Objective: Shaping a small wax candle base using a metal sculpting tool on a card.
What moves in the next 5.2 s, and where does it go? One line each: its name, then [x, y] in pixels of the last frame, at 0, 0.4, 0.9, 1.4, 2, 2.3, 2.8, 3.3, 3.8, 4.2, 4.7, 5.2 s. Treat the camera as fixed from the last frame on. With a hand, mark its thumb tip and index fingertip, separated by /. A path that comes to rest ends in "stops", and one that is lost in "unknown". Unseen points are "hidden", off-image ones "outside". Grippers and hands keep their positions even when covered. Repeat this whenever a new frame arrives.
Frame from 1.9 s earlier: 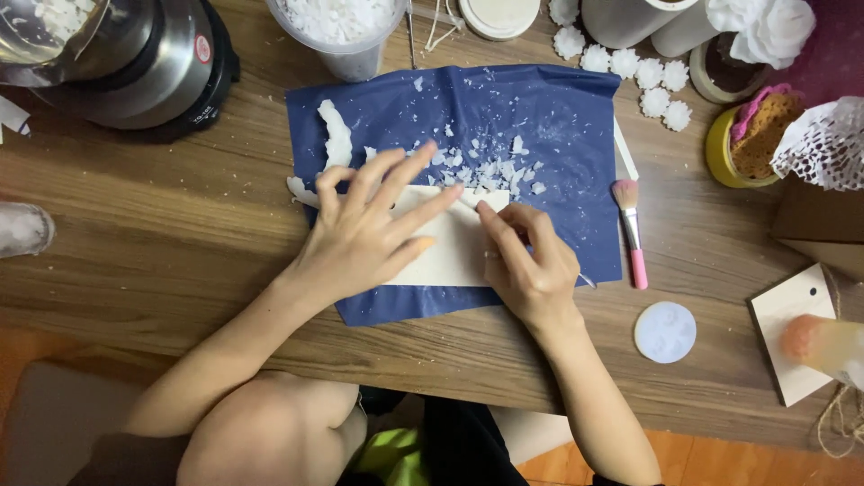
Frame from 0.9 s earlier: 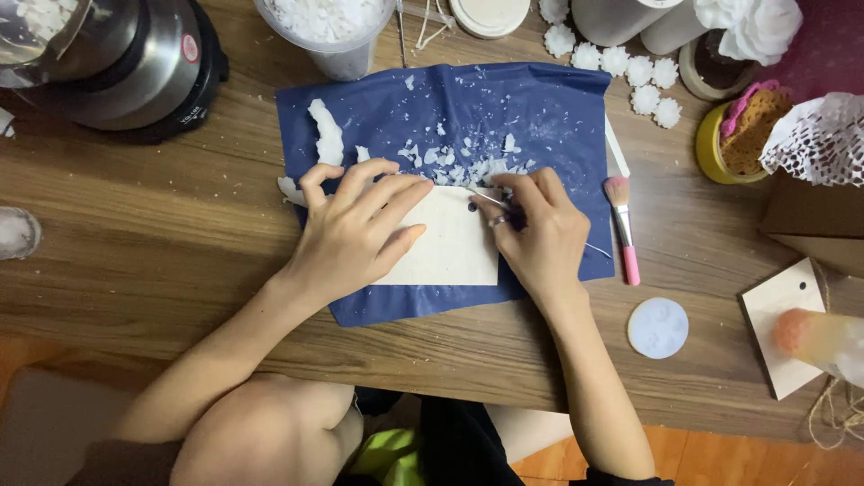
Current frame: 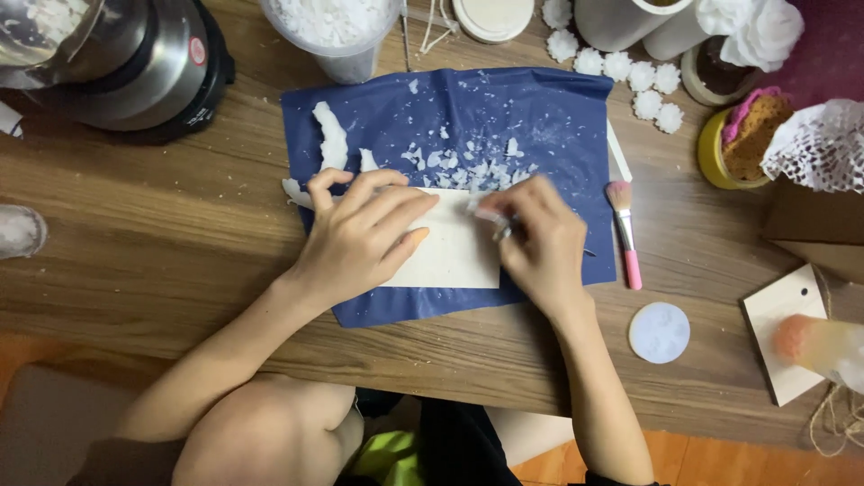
metal sculpting tool: [535, 232] [526, 244] [508, 265] [508, 271] [515, 267] [518, 269] [502, 288] [490, 301] [485, 299] [482, 301] [474, 299] [535, 275]
left hand: [425, 223]/[432, 205] [424, 227]/[420, 234] [423, 223]/[418, 227] [428, 226]/[426, 228] [432, 225]/[430, 220] [428, 220]/[420, 235] [424, 217]/[415, 235] [422, 218]/[415, 238] [423, 218]/[415, 231] [427, 219]/[414, 231] [419, 218]/[410, 224] [400, 202]/[404, 204]
right hand: [492, 217]/[484, 211] [466, 238]/[472, 225] [474, 246]/[466, 243] [478, 255]/[466, 254] [486, 255]/[473, 250] [483, 249]/[474, 246] [475, 262]/[465, 238] [458, 266]/[463, 244] [456, 268]/[461, 242] [450, 267]/[461, 242] [443, 253]/[452, 237] [517, 234]/[514, 209]

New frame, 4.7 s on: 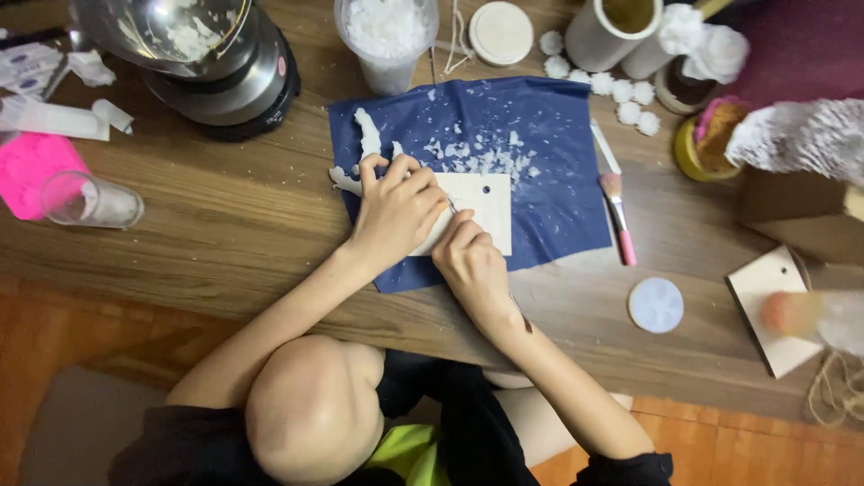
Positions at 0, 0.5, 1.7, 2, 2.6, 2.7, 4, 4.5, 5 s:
metal sculpting tool: [490, 267] [541, 253] [585, 229] [592, 254] [556, 276] [540, 291] [555, 257] [543, 257] [540, 246]
curved white wax strip: [360, 188] [360, 188] [360, 188] [373, 165] [415, 223] [424, 229] [493, 229] [488, 234] [486, 225]
left hand: [445, 200]/[437, 205] [429, 190]/[431, 192] [387, 174]/[417, 168] [356, 169]/[382, 139] [394, 190]/[426, 157] [403, 198]/[439, 169] [495, 215]/[517, 224] [484, 223]/[497, 233] [487, 207]/[500, 213]
right hand: [464, 229]/[471, 216] [524, 217]/[521, 197] [528, 200]/[539, 195] [540, 224]/[539, 223] [520, 241]/[512, 243] [483, 266]/[492, 253] [520, 246]/[524, 233] [512, 247]/[513, 233] [502, 237]/[508, 223]

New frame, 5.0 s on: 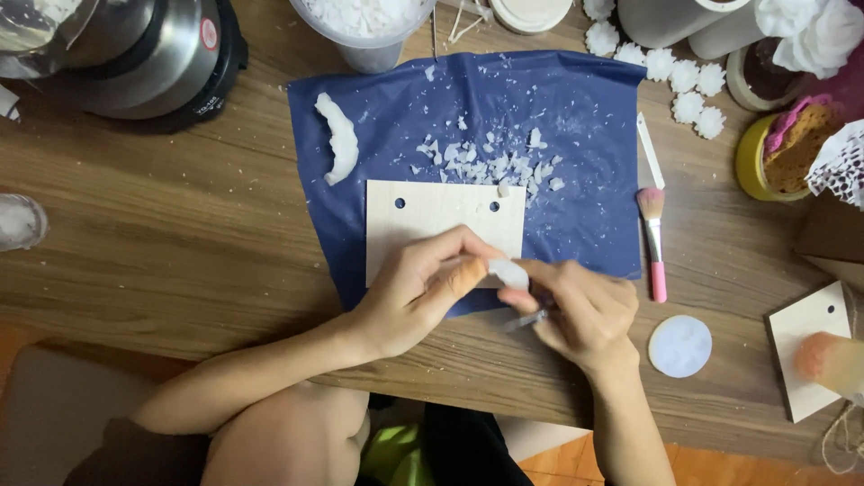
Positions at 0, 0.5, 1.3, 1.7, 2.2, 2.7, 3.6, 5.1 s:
metal sculpting tool: [562, 306] [556, 273] [628, 334] [635, 257] [585, 314] [596, 332] [556, 340] [483, 294]
curved white wax strip: [491, 269] [442, 207] [446, 239] [423, 218] [447, 265] [459, 259] stops
left hand: [494, 259]/[511, 258] [458, 230]/[456, 183] [473, 267]/[475, 220] [462, 261]/[458, 255] [454, 274]/[435, 246] [468, 244]/[449, 248] [458, 260]/[475, 234] [434, 245]/[476, 236]
right hand: [511, 289]/[520, 266] [522, 252]/[516, 251] [641, 320]/[630, 318] [564, 280]/[537, 292] [519, 298]/[530, 305] [527, 306]/[521, 285] [494, 302]/[488, 277] [625, 385]/[552, 370]

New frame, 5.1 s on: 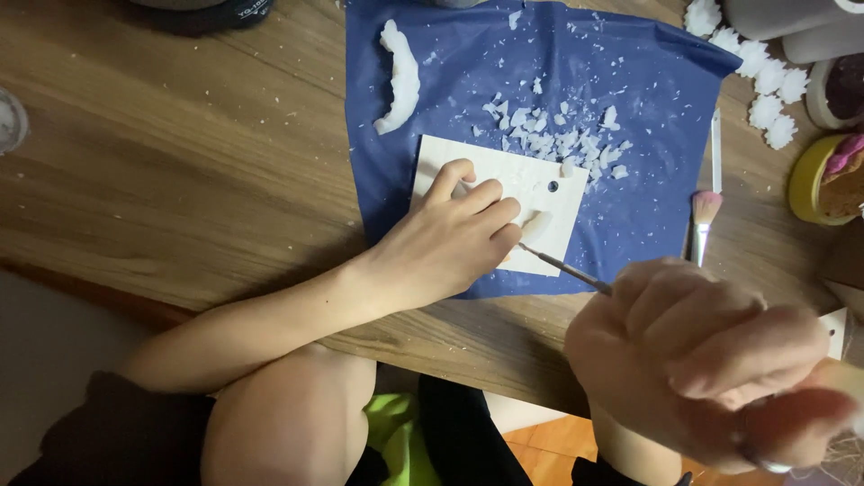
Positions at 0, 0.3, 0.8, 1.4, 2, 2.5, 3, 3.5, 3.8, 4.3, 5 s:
metal sculpting tool: [607, 288] [637, 248] [540, 267] [596, 264] [570, 222] [771, 283] [674, 298] [687, 325] [863, 409] [605, 341] [606, 301]
curved white wax strip: [516, 235] [517, 233] [517, 240] [522, 240] [502, 244] [539, 241] [518, 229] [517, 234] [514, 235] [513, 233] [519, 228]
left hand: [485, 216]/[536, 214] [494, 220]/[535, 212] [481, 209]/[540, 215] [480, 225]/[529, 219] [501, 241]/[491, 248] [530, 251]/[528, 245] [521, 243]/[530, 206] [504, 251]/[519, 207] [498, 253]/[496, 219] [503, 253]/[521, 198] [508, 256]/[526, 205]
right hand: [839, 426]/[688, 384] [857, 309]/[758, 267] [650, 395]/[559, 403] [692, 303]/[703, 324] [587, 91]/[587, 168] outside [854, 389]/[770, 348] [717, 331]/[656, 316] [846, 394]/[800, 367] [594, 353]/[619, 333] [574, 275]/[577, 284]

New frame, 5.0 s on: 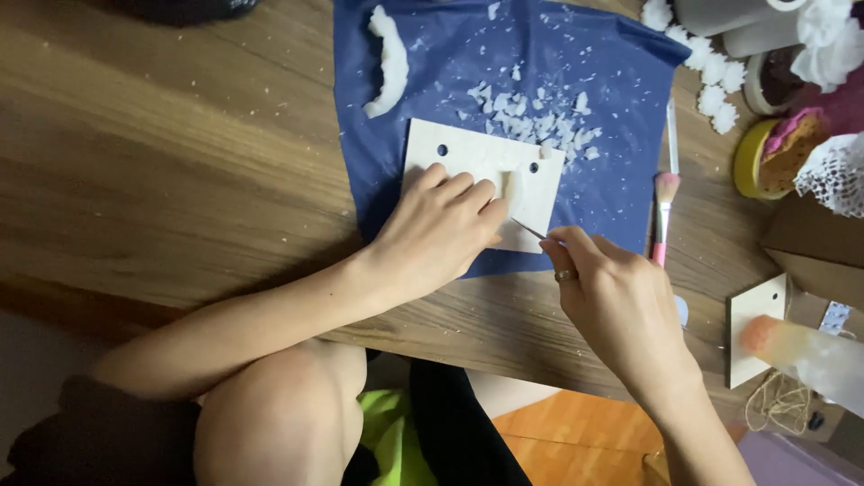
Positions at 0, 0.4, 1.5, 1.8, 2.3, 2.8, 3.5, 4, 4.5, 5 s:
metal sculpting tool: [589, 267] [593, 282] [615, 267] [579, 268] [607, 253] [589, 262] [567, 272] [582, 265] [572, 259] [539, 267]
curved white wax strip: [506, 205] [510, 203] [511, 201] [514, 205] [524, 219] [567, 243] [566, 203] [604, 179] [580, 184] [530, 211]
broken white wax segment: hidden hidden hidden hidden hidden hidden [530, 217] [468, 116] outside outside
left hand: [496, 233]/[513, 182] [499, 225]/[494, 219] [487, 229]/[489, 226] [502, 230]/[492, 230] [526, 229]/[535, 203] [567, 233]/[566, 238] [526, 222]/[540, 193] [481, 126]/[470, 106] [442, 64]/[441, 26] [547, 237]/[576, 198]
right hand: [559, 246]/[562, 254] [555, 257]/[553, 262] [549, 239]/[545, 240] [525, 236]/[521, 249] [541, 256]/[547, 184] [563, 252]/[549, 221] [592, 205]/[546, 205] [619, 184]/[578, 172] [600, 188]/[544, 190] [543, 216]/[501, 223]

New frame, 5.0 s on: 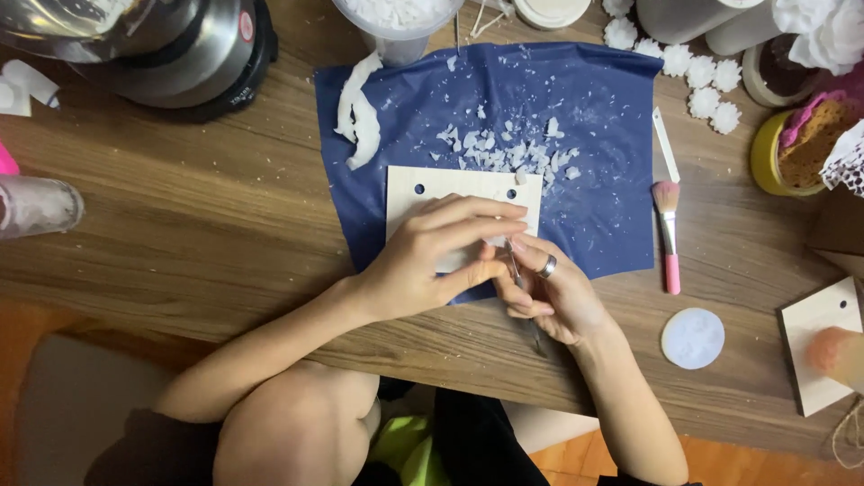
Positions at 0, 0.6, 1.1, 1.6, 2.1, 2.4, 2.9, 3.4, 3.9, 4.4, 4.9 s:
metal sculpting tool: [522, 292] [582, 269] [586, 256] [569, 271] [565, 275] [556, 281] [548, 281] [537, 266] [578, 245] [584, 235] [583, 229]
curved white wax strip: [497, 240] [455, 217] [511, 224] [489, 228] [486, 233] [483, 253] [479, 259] [473, 243] [467, 218] [480, 227] [486, 233]
left hand: [504, 264]/[525, 225] [455, 211]/[483, 180] [519, 235]/[515, 212] [520, 264]/[513, 229] [517, 249]/[494, 238] [518, 261]/[491, 258] [515, 264]/[486, 266] [511, 245]/[479, 253] [508, 216]/[506, 216] [511, 237]/[541, 185] [505, 238]/[528, 177]
right hand: [519, 242]/[483, 252] [582, 213]/[570, 223] [552, 237]/[541, 227] [531, 251]/[521, 225] [529, 261]/[506, 250] [520, 263]/[501, 270] [512, 266]/[497, 279] [505, 249]/[488, 260] [540, 216]/[536, 205] [550, 202]/[542, 191] [553, 196]/[545, 186]

